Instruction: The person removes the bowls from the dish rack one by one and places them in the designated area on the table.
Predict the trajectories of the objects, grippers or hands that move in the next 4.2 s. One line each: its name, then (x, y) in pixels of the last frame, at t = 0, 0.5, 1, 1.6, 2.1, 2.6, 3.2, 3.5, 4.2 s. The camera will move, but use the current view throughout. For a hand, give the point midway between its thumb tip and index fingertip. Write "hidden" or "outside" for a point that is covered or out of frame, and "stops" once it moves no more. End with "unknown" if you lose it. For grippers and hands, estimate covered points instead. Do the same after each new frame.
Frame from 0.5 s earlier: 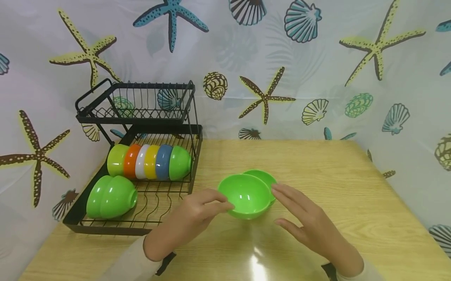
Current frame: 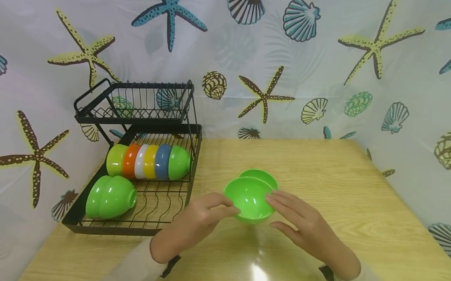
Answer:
green plastic bowl: (250, 200) (252, 204) (251, 202) (251, 197) (257, 185) stops
left hand: (235, 209) (236, 212) (237, 213) (235, 212) (223, 205) (219, 204) (216, 203) (216, 203) (204, 192)
right hand: (269, 209) (268, 214) (269, 214) (269, 210) (270, 199) (272, 195) (272, 196) (269, 196) (268, 198)

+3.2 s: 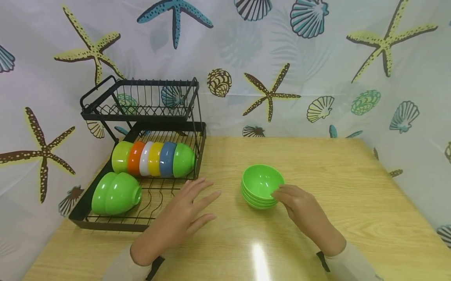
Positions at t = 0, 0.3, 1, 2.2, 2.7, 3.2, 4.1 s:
left hand: (221, 201) (221, 201) (209, 190) (137, 181) (127, 186) stops
right hand: (276, 195) (274, 195) (274, 197) (288, 195) (287, 195) unknown

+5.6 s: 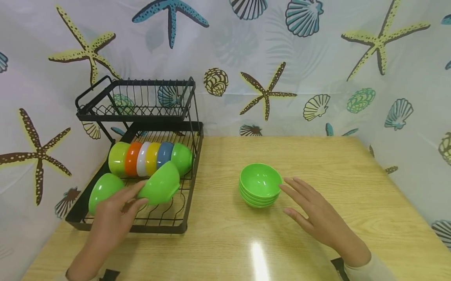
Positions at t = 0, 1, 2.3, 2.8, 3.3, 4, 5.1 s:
green plastic bowl: (160, 184) (192, 186) (227, 190) (237, 195) (242, 200) (242, 199) (262, 178)
left hand: (152, 188) (184, 198) (215, 202) (226, 207) (233, 214) (233, 214) (212, 202)
right hand: (281, 195) (277, 194) (258, 204) (256, 207) (260, 212) (261, 211) (272, 191)

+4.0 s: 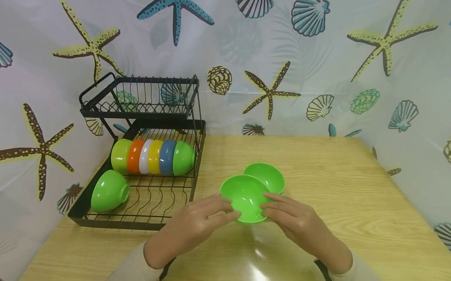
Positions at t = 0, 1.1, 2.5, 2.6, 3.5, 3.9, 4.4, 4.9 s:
green plastic bowl: (246, 198) (265, 178) stops
left hand: (236, 214) (216, 201) (193, 184) (183, 180) (117, 179) (112, 183) stops
right hand: (264, 210) (275, 191) (272, 196) (272, 195) (281, 194) unknown

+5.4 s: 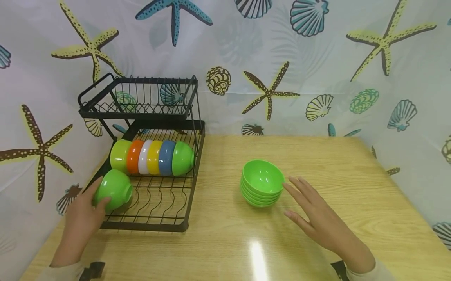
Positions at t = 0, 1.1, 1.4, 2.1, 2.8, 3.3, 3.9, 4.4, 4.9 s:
green plastic bowl: (113, 190) (140, 180) (157, 180) (203, 182) (222, 193) (234, 198) (244, 208) (246, 210) (249, 204)
left hand: (112, 185) (138, 182) (151, 185) (198, 193) (213, 205) (223, 210) (233, 217) (234, 220) (238, 217)
right hand: (283, 195) (284, 194) (284, 194) (279, 196) (269, 208) (262, 213) (260, 220) (262, 224) (267, 216)

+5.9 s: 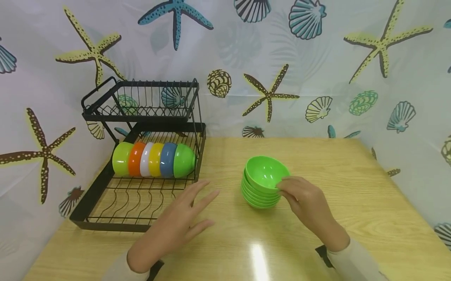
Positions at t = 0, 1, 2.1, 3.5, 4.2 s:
left hand: (219, 203) (221, 204) (205, 167) (182, 152) (181, 156)
right hand: (277, 188) (275, 188) (282, 198) (285, 202) (284, 202)

